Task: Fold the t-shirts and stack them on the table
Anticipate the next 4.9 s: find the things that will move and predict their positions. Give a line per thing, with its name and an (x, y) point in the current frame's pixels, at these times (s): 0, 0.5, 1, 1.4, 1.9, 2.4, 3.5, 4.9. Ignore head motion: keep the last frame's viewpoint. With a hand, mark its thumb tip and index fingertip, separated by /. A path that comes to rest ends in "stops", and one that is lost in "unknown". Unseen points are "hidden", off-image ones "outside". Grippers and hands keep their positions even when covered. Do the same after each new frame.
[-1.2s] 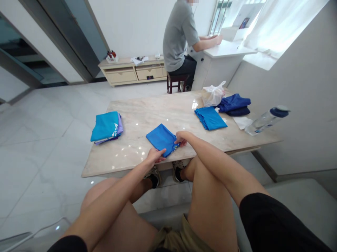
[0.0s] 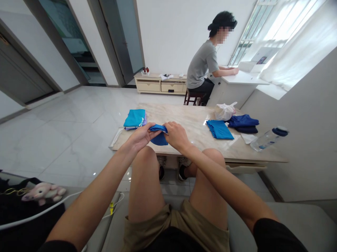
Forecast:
folded blue t-shirt: (158, 134) (145, 137) (132, 104) (136, 117) stops
left hand: (155, 125)/(155, 123) (131, 124)/(130, 125) (122, 107)/(123, 108) (139, 137)/(142, 138) (176, 154)/(179, 153) (176, 155)/(179, 153) (172, 154)/(175, 153) (169, 153)/(173, 152)
right hand: (165, 132)/(163, 129) (154, 125)/(151, 126) (141, 107)/(138, 106) (169, 127)/(168, 128) (193, 163)/(197, 149) (189, 167)/(192, 151) stops

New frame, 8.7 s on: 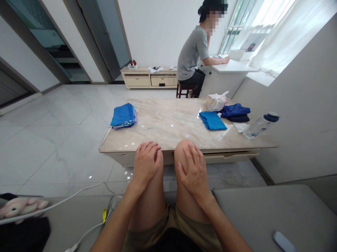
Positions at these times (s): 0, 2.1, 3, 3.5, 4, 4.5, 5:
blue t-shirt with chest logos: (213, 120) (198, 109) (170, 123) (175, 118) (172, 129) (171, 99) (166, 122)
left hand: (158, 151)/(163, 149) (164, 121)/(164, 123) (164, 121)/(162, 124) (162, 111)/(163, 112) (157, 140)/(156, 140) (142, 105)/(144, 100) (154, 135)/(152, 135)
right hand: (181, 163)/(183, 146) (206, 95)/(202, 99) (185, 108)/(185, 108) (187, 110)/(190, 109) (181, 135)/(181, 133) (192, 93)/(192, 91) (182, 135)/(183, 130)

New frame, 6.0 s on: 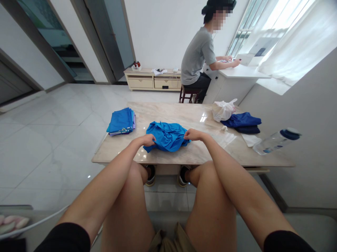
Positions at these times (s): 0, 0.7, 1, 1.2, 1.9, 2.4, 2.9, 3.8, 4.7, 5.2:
blue t-shirt with chest logos: (167, 137) (167, 137) (167, 137) (167, 137) (170, 146) (171, 150) (176, 150) (170, 141) (170, 141) (169, 145)
left hand: (154, 146)/(154, 146) (154, 147)/(153, 147) (154, 147)/(153, 147) (154, 147)/(153, 147) (163, 146)/(159, 142) (155, 147)/(153, 144) (181, 136)/(177, 129) (158, 112)/(158, 116) (145, 123)/(147, 122) (151, 125)/(152, 128)
right hand: (183, 141)/(187, 141) (183, 141)/(188, 140) (183, 140)/(188, 140) (183, 140)/(189, 139) (180, 144)/(184, 143) (185, 140)/(186, 137) (182, 122)/(179, 121) (185, 111)/(183, 109) (198, 117)/(195, 115) (203, 113)/(201, 113)

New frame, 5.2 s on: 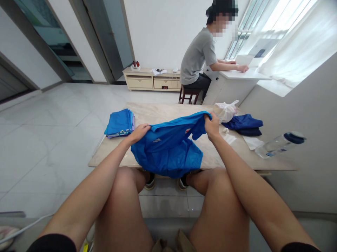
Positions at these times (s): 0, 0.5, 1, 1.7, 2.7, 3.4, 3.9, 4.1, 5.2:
blue t-shirt with chest logos: (170, 148) (170, 158) (171, 160) (169, 144) (172, 145) (173, 148) (174, 149) (172, 153) (173, 155)
left hand: (151, 128)/(152, 131) (150, 159)/(150, 156) (149, 144)/(150, 146) (134, 118)/(135, 119) (133, 116)/(131, 124) (132, 118)/(130, 127) (134, 119)/(131, 128) (141, 129)/(137, 135) (136, 123)/(137, 124)
right hand: (205, 115)/(203, 115) (179, 142)/(178, 143) (189, 145)/(187, 143) (207, 116)/(207, 117) (215, 115)/(214, 118) (210, 118)/(210, 122) (212, 119)/(211, 122) (205, 130)/(205, 132) (207, 137)/(204, 134)

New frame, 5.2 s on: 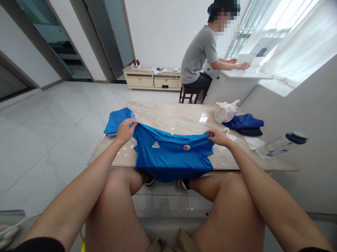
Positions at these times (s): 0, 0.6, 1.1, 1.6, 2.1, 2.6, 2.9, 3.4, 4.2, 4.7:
blue t-shirt with chest logos: (173, 155) (172, 146) (166, 153) (165, 153) (170, 145) (173, 147) (174, 144) (173, 140) (171, 147) (174, 143)
left hand: (136, 122)/(137, 123) (127, 114)/(128, 113) (131, 115)/(133, 115) (129, 116)/(131, 115) (124, 115)/(126, 115) (131, 118)/(129, 122) (115, 108)/(114, 112) (29, 58)/(40, 65) (76, 125)/(77, 131) (129, 119)/(121, 128)
right hand: (208, 137)/(205, 134) (221, 121)/(220, 119) (201, 141)/(200, 140) (192, 136)/(190, 136) (210, 117)/(208, 120) (218, 116)/(220, 117) (226, 112)/(227, 113) (279, 98)/(274, 97) (261, 123)/(254, 122) (224, 121)/(228, 128)

